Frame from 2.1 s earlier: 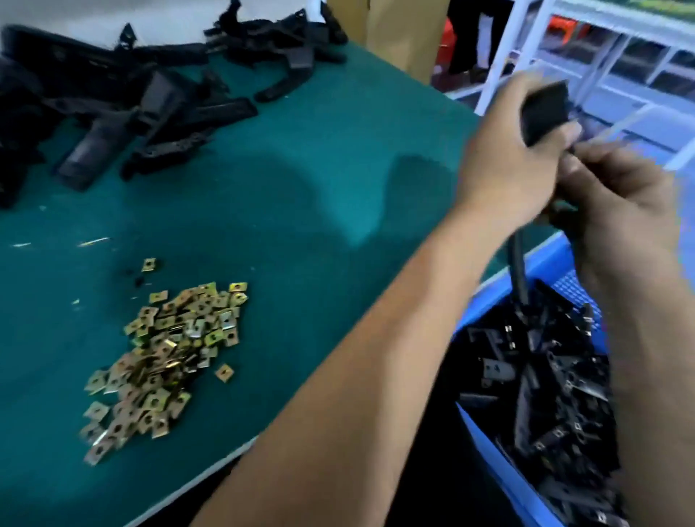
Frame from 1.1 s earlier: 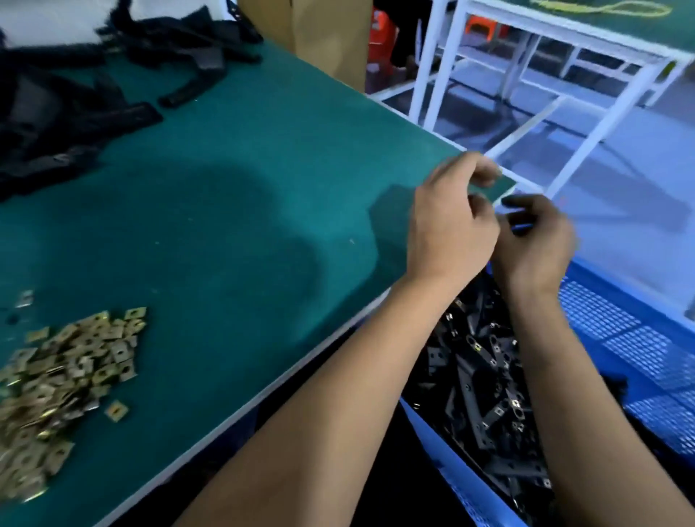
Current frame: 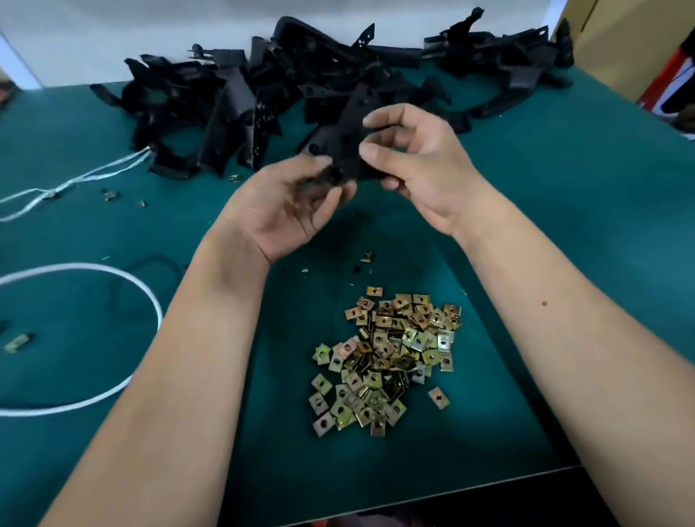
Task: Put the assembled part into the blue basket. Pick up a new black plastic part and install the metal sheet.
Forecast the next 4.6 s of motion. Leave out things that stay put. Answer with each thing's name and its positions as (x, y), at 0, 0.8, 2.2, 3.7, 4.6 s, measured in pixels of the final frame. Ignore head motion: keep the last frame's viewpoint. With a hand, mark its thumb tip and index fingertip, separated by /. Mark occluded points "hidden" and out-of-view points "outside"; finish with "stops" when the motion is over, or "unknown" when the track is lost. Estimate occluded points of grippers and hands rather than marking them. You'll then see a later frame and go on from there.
black plastic part: (345, 141) (251, 176) (279, 175) (278, 202) (293, 203)
brass metal clip: (367, 258) (346, 192) (352, 186) (326, 197) (344, 213)
brass metal clip: (375, 291) (375, 291) (375, 291) hidden (355, 178)
left hand: (329, 160)/(341, 167) (317, 182)/(319, 171) (338, 195)/(344, 182) (309, 166)/(305, 166) (334, 183)/(310, 177)
right hand: (364, 149)/(370, 131) (355, 196)/(351, 181) (357, 190)/(359, 171) (363, 231)/(367, 224) (357, 176)/(353, 186)

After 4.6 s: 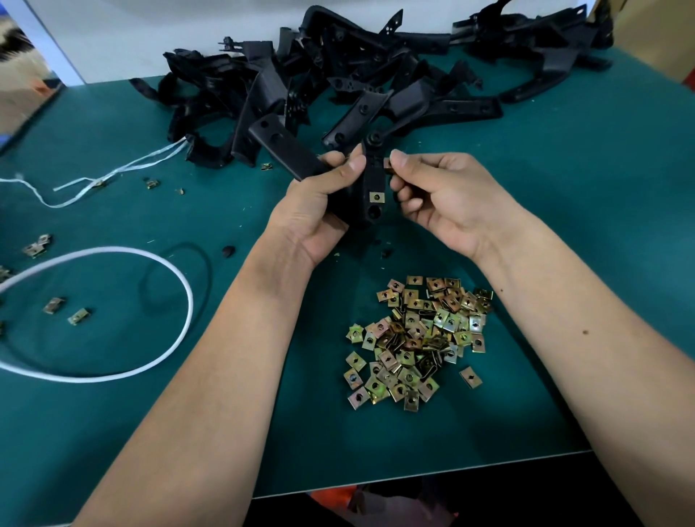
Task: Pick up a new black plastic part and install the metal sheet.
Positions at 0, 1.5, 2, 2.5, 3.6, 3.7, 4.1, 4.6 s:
black plastic part: (337, 183) (347, 170) (386, 157) (340, 171) (249, 188) (298, 181) (329, 183) (317, 184)
brass metal clip: (377, 198) (392, 208) (386, 203) (379, 198) (298, 177) (342, 173) (374, 193) (360, 188)
brass metal clip: (388, 163) (405, 165) (399, 167) (392, 169) hidden hidden hidden hidden
brass metal clip: hidden hidden hidden hidden hidden hidden (413, 285) (394, 190)
left hand: (367, 168)/(345, 163) (385, 176)/(355, 168) (425, 166)/(392, 154) (378, 166)/(354, 169) (270, 146)/(258, 153) (328, 150)/(310, 154) (368, 172)/(328, 180) (352, 164)/(319, 170)
right hand: (390, 160)/(387, 170) (413, 158)/(405, 175) (491, 159)/(481, 177) (397, 168)/(395, 176) (345, 237)/(347, 235) (397, 257)/(393, 251) (403, 285)/(405, 281) (398, 188)/(392, 187)

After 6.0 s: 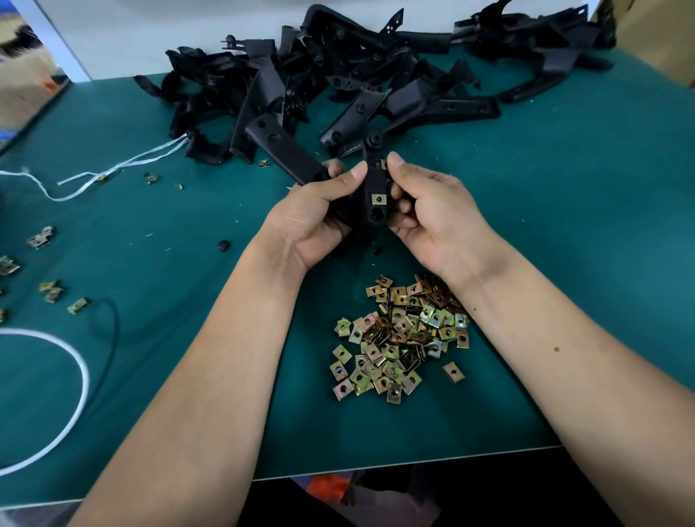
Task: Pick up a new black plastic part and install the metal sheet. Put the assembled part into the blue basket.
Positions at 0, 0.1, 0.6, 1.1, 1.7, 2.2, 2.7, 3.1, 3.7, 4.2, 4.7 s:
black plastic part: (337, 185) (339, 186) (389, 171) outside outside hidden hidden hidden hidden hidden hidden
black plastic part: hidden hidden hidden hidden hidden hidden (400, 102) (378, 82) (309, 184) (336, 208) (341, 209)
brass metal clip: (378, 199) (381, 203) (433, 197) hidden hidden hidden hidden hidden hidden hidden hidden
brass metal clip: hidden hidden hidden hidden hidden hidden hidden hidden (382, 282) (374, 188) (360, 187)
left hand: (370, 174)/(342, 176) (373, 175)/(345, 177) (424, 169)/(392, 163) outside outside outside (332, 150)/(326, 132) (326, 119)/(333, 142) (296, 130)/(300, 132) (316, 137)/(328, 158) (323, 134)/(332, 156)
right hand: (386, 162)/(390, 179) (387, 164)/(395, 185) (436, 152)/(434, 172) outside outside outside (350, 144)/(366, 101) (379, 126)/(378, 121) (376, 284)/(369, 269) (379, 191)/(372, 183) (368, 186)/(364, 181)

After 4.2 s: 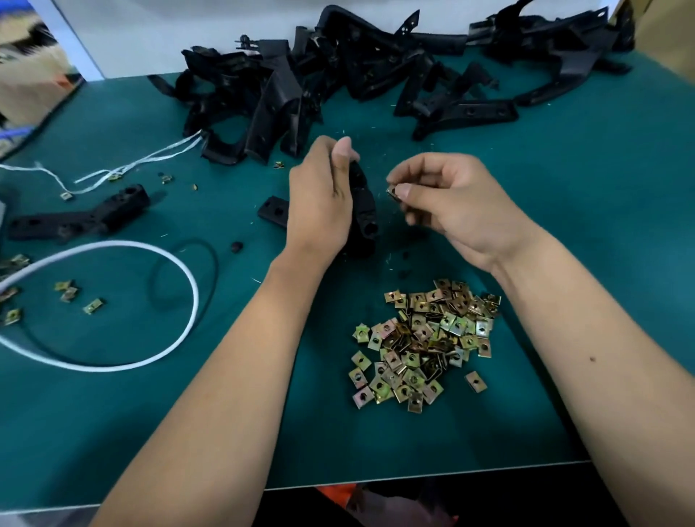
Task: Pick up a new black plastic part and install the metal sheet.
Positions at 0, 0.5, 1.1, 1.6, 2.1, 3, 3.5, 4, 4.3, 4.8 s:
black plastic part: (353, 212) (359, 213) (372, 221) (337, 212) (351, 222) (356, 220) (358, 220) (361, 224) (357, 220) (372, 217)
brass metal clip: (393, 192) (379, 191) (381, 197) (336, 180) (342, 180) (354, 182) (352, 179) hidden hidden hidden
brass metal clip: hidden hidden hidden hidden (377, 223) (373, 212) (368, 209) (363, 211) (358, 203) (377, 199)
left hand: (336, 140)/(346, 161) (343, 137)/(351, 159) (371, 137)/(363, 161) (307, 129)/(313, 154) (322, 131)/(340, 167) (325, 132)/(353, 165) (323, 130)/(354, 166) (314, 132)/(340, 160) (302, 133)/(323, 161) (344, 112)/(335, 145)
right hand: (398, 195)/(392, 188) (387, 191)/(384, 185) (387, 196)/(394, 183) (367, 267)/(376, 254) (378, 225)/(374, 218) (367, 198)/(380, 221) (374, 205)/(369, 214) (370, 211)/(377, 220) (372, 188)/(379, 224) (394, 214)/(387, 208)

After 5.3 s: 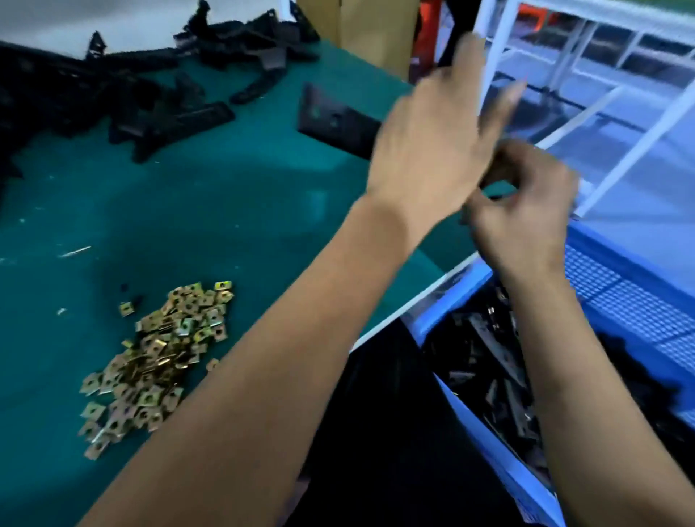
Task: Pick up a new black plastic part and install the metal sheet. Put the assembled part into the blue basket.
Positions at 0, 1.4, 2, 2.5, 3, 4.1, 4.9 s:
black plastic part: hidden hidden outside outside outside (3, 259) (28, 270)
brass metal clip: hidden hidden hidden hidden (95, 274) (100, 213) (114, 204)
left hand: (512, 77)/(465, 65) (260, 165)/(274, 140) outside outside (76, 220)/(42, 224) (47, 212)/(44, 200) (54, 201)/(59, 236)
right hand: (464, 176)/(466, 177) (302, 180)/(302, 189) (19, 389)/(48, 340) (103, 388)/(87, 380) (107, 277)/(82, 272) (107, 217)/(100, 212) (117, 214)/(109, 205)

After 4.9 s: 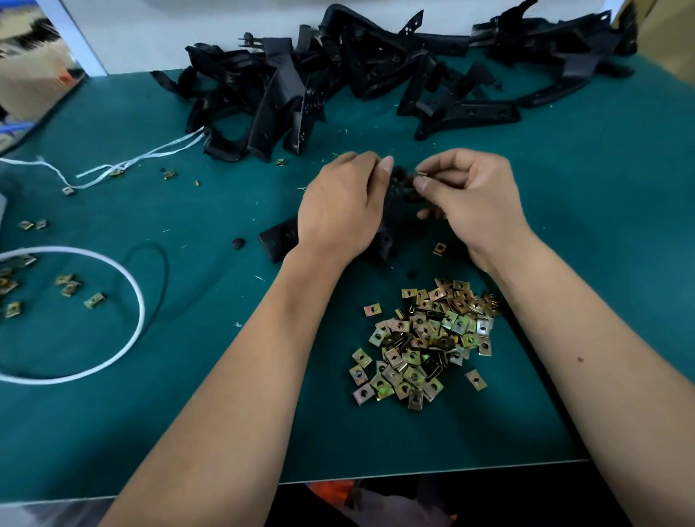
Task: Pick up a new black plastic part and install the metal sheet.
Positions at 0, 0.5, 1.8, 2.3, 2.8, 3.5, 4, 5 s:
black plastic part: (382, 217) (376, 211) (386, 225) (378, 224) (370, 214) (369, 207) (375, 207) (359, 196)
brass metal clip: (419, 176) (395, 184) (396, 190) (387, 192) (376, 176) (375, 173) (383, 170) (380, 160)
brass metal clip: (439, 249) (439, 249) (439, 249) (417, 222) (395, 195) (390, 206) (380, 205) (370, 196)
left hand: (385, 158)/(368, 188) (368, 144)/(351, 184) (386, 153)/(367, 186) (372, 157)/(353, 194) (351, 143)/(341, 183) (346, 138)/(340, 177) (352, 131)/(345, 166) (360, 103)/(337, 142)
right hand: (415, 185)/(417, 175) (401, 188)/(399, 182) (401, 195)/(417, 178) (428, 252)/(433, 239) (396, 203)/(397, 189) (393, 210)/(401, 193) (383, 206)/(392, 201) (399, 187)/(394, 206)

